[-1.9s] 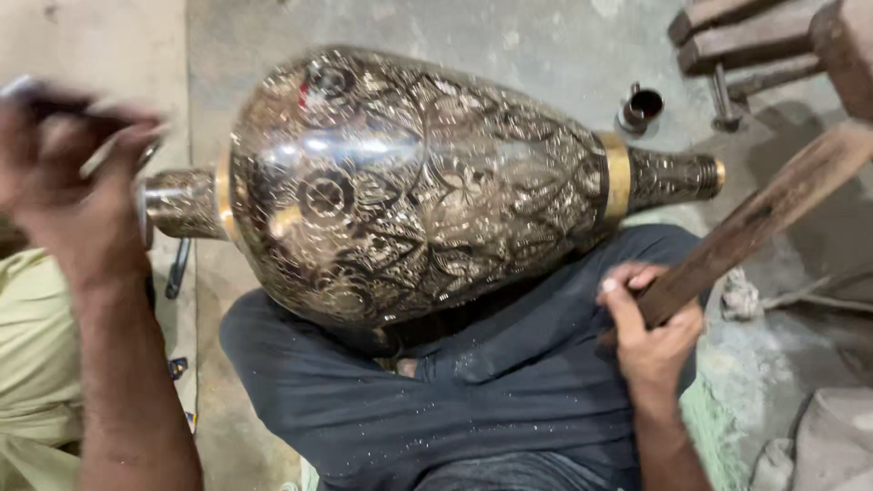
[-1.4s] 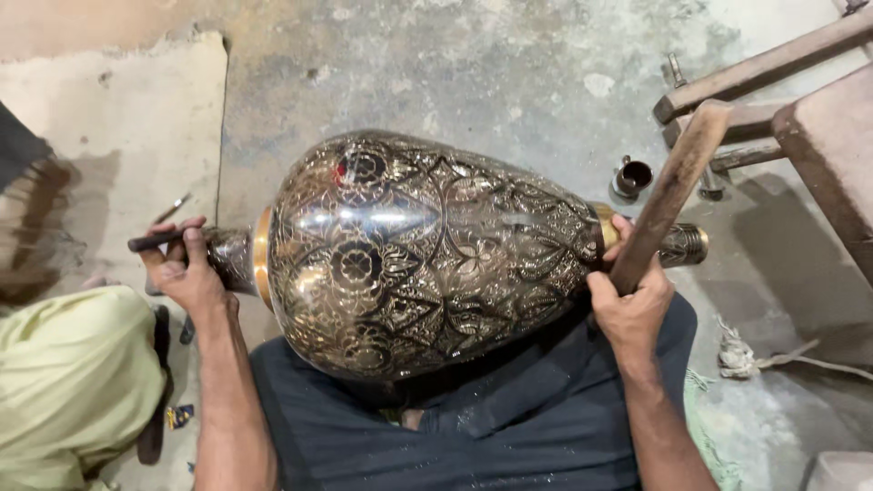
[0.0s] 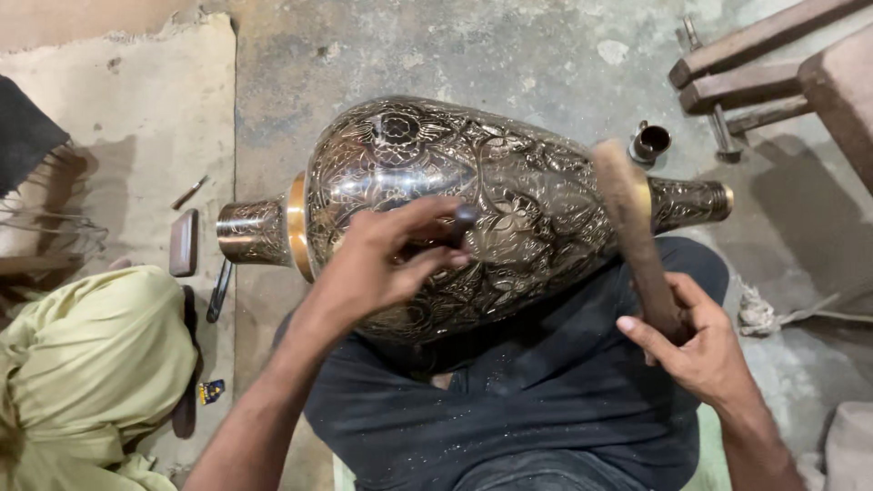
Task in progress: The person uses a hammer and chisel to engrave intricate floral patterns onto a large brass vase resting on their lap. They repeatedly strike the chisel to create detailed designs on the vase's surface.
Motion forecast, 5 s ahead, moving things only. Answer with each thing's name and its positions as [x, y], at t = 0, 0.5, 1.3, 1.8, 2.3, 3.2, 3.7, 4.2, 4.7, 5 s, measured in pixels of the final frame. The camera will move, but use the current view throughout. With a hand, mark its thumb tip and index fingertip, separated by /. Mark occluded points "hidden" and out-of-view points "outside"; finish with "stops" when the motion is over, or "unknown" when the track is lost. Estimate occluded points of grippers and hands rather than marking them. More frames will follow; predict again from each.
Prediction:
dark metal chisel: [450, 222] [490, 244] [481, 248] [485, 250] [485, 248] [486, 251] [487, 249] [475, 256] [481, 254] [484, 252]
wooden mallet stick: [638, 243] [582, 278] [563, 253] [580, 244] [604, 226] [700, 239] [712, 223] [561, 266] [570, 255] [696, 243]
left hand: [453, 255]/[464, 204] [467, 267]/[499, 229] [465, 264]/[490, 233] [468, 270]/[488, 237] [467, 265]/[489, 234] [463, 267]/[492, 235] [460, 268]/[489, 240] [455, 275]/[490, 244] [458, 270]/[489, 246] [448, 267]/[488, 239]
right hand: [625, 324]/[640, 296] [606, 344]/[619, 318] [607, 310]/[615, 285] [592, 301]/[604, 280] [597, 299]/[607, 284] [591, 309]/[606, 296] [595, 303]/[613, 299] [583, 314]/[602, 306] [576, 303]/[596, 294] [580, 307]/[599, 303]

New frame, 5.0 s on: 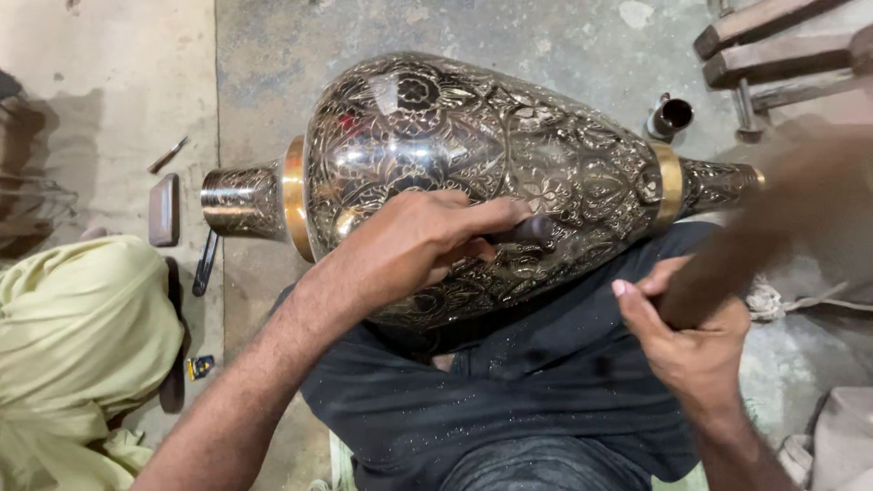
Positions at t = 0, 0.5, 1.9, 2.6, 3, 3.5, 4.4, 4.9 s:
dark metal chisel: [518, 230] [521, 233] [511, 230] [513, 231] [515, 223] [511, 219] [407, 203] [426, 244]
wooden mallet stick: [757, 229] [614, 234] [584, 237] [597, 235] [712, 217] [734, 222] [596, 165] [532, 144]
left hand: [475, 246]/[526, 216] [480, 248]/[520, 225] [476, 243]/[520, 220] [476, 239]/[520, 219] [473, 246]/[518, 208] [458, 246]/[512, 205] [439, 221]/[420, 184] [456, 235]/[418, 220]
right hand: [614, 293]/[636, 289] [608, 299]/[625, 291] [612, 297]/[632, 289] [613, 296]/[634, 290] [617, 291]/[642, 277] [631, 285]/[652, 258] [630, 253]/[651, 204] [663, 180]/[685, 135]

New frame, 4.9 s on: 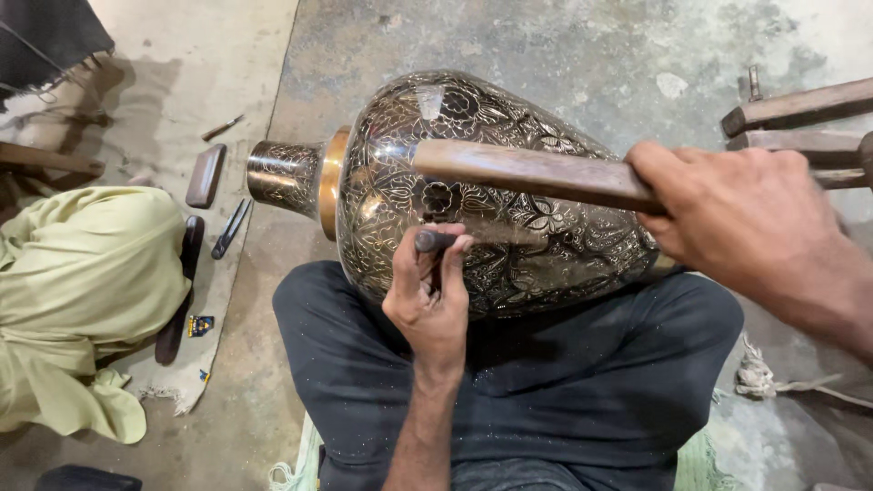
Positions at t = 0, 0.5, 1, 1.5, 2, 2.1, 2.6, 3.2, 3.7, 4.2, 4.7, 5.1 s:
dark metal chisel: [432, 245] [436, 265] [419, 231] [399, 190] [565, 215] [564, 216] [571, 218] [574, 217] [563, 222] [571, 217] [567, 220] [568, 227]
wooden mallet stick: [543, 175] [494, 217] [405, 267] [592, 120] [666, 247] [641, 260] [654, 238] [752, 192] [624, 238] [638, 232] [630, 226] [623, 242]
left hand: [461, 242]/[429, 222] [453, 243]/[436, 226] [450, 253]/[437, 253] [442, 214]/[419, 182] [549, 235]/[577, 200] [550, 238]/[578, 203] [553, 236]/[572, 210] [551, 239]/[576, 202] [544, 242]/[564, 214] [542, 232]/[573, 203] [552, 240]/[573, 207] [546, 244]/[567, 215]
right hand: [656, 225]/[681, 188] [610, 199]/[622, 182] [571, 206]/[584, 194] [649, 231]/[667, 198] [670, 315]/[682, 296] [671, 322]/[684, 298] [702, 284]/[714, 265] [683, 273]/[698, 258] [681, 297]/[693, 265] [690, 280]/[700, 264] [682, 278]/[696, 262] [679, 297]/[688, 269]

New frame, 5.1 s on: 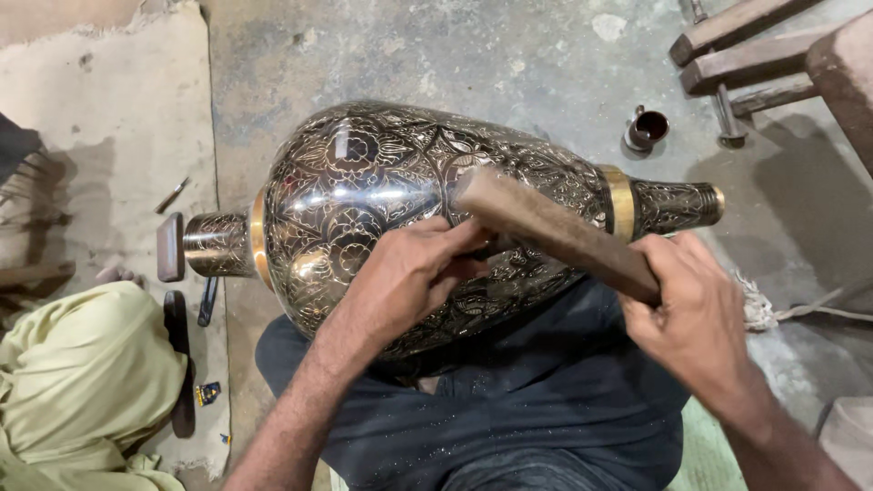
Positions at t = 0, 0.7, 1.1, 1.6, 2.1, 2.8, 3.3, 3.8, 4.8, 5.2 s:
dark metal chisel: [491, 244] [486, 238] [491, 240] [482, 238] [476, 248] [535, 217] [553, 231] [556, 234] [551, 239] [553, 242]
wooden mallet stick: [562, 236] [556, 223] [664, 199] [565, 222] [549, 228] [615, 236] [609, 239] [652, 217] [665, 215] [708, 201]
left hand: [474, 266]/[487, 232] [468, 261]/[487, 220] [470, 268]/[482, 231] [462, 259]/[481, 227] [461, 267]/[474, 234] [524, 234]/[541, 201] [532, 248]/[557, 218] [541, 254]/[560, 218] [535, 258]/[550, 226] [536, 261]/[548, 229]
right hand: [629, 282]/[631, 252] [627, 269]/[636, 238] [616, 270]/[625, 249] [625, 264]/[633, 245] [617, 269]/[629, 244] [635, 302]/[655, 280] [654, 298]/[667, 268] [658, 279]/[668, 258] [660, 272]/[670, 256] [658, 264]/[664, 250]

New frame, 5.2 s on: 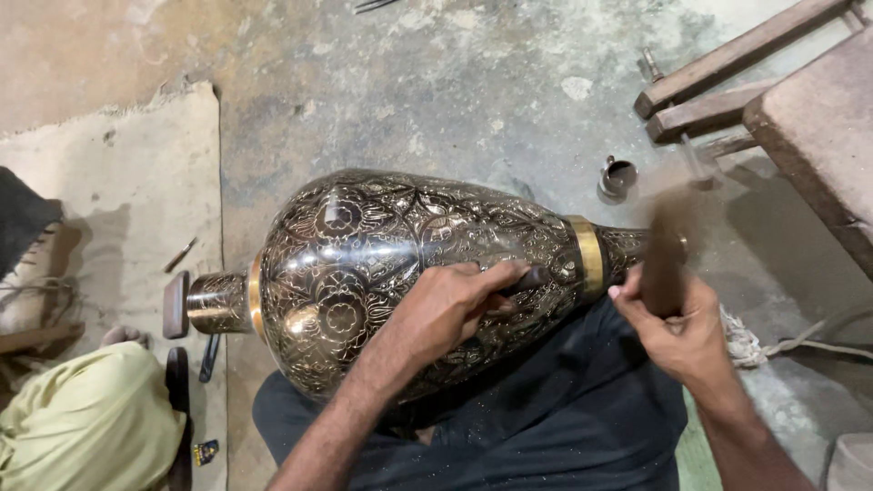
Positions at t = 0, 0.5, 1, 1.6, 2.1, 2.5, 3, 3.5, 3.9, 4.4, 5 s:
dark metal chisel: [522, 280] [512, 279] [518, 270] [520, 286] [345, 230] [211, 297] [412, 224] [499, 247] stops
wooden mallet stick: [666, 239] [575, 268] [657, 242] [637, 258] [646, 251] [483, 365] [587, 292] [590, 295] [592, 255] [580, 265] [637, 239]
left hand: [506, 298]/[517, 268] [496, 288]/[516, 269] [503, 287]/[514, 261] [498, 302]/[523, 272] [379, 258]/[370, 228] [253, 310]/[214, 280] [422, 258]/[420, 214] [486, 267]/[501, 239] [489, 264]/[502, 240] [488, 271]/[498, 246] [485, 271]/[496, 242]
right hand: [624, 299]/[629, 285] [631, 305]/[628, 279] [634, 286]/[642, 275] [626, 312]/[636, 290] [627, 324]/[636, 310] [509, 460]/[510, 429] [575, 375]/[578, 346] [611, 347]/[622, 324] [616, 314]/[627, 277] [614, 309]/[621, 279] [611, 304]/[623, 283]

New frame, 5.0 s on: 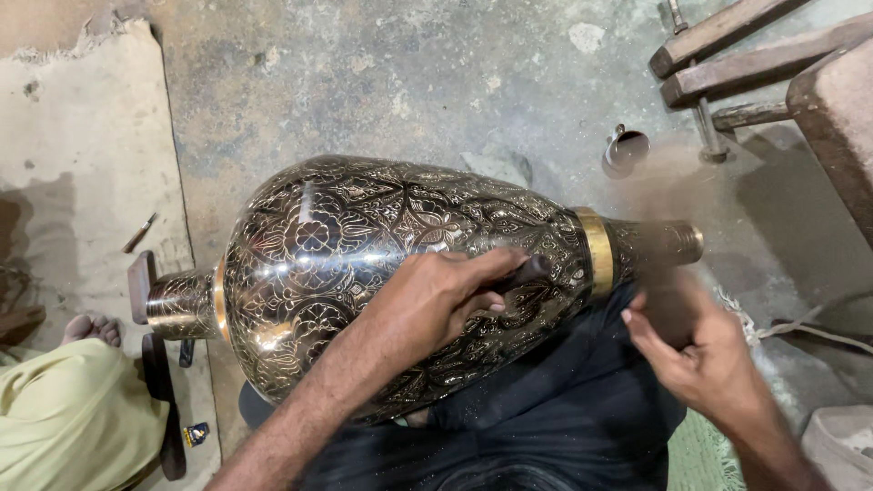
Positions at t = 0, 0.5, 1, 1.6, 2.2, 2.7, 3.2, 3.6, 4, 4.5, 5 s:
wooden mallet stick: [666, 252] [589, 277] [720, 233] [659, 260] [578, 268] [607, 257] [698, 234] [614, 262] [579, 260] [600, 264] [652, 245]
right hand: [633, 322]/[646, 300] [628, 319]/[641, 299] [630, 316]/[640, 292] [630, 308]/[641, 293] [627, 310]/[641, 290] [629, 304]/[642, 290] [622, 306]/[634, 290] [623, 304]/[637, 293] [628, 305]/[636, 286] [627, 306]/[642, 290] [647, 298]/[659, 281]

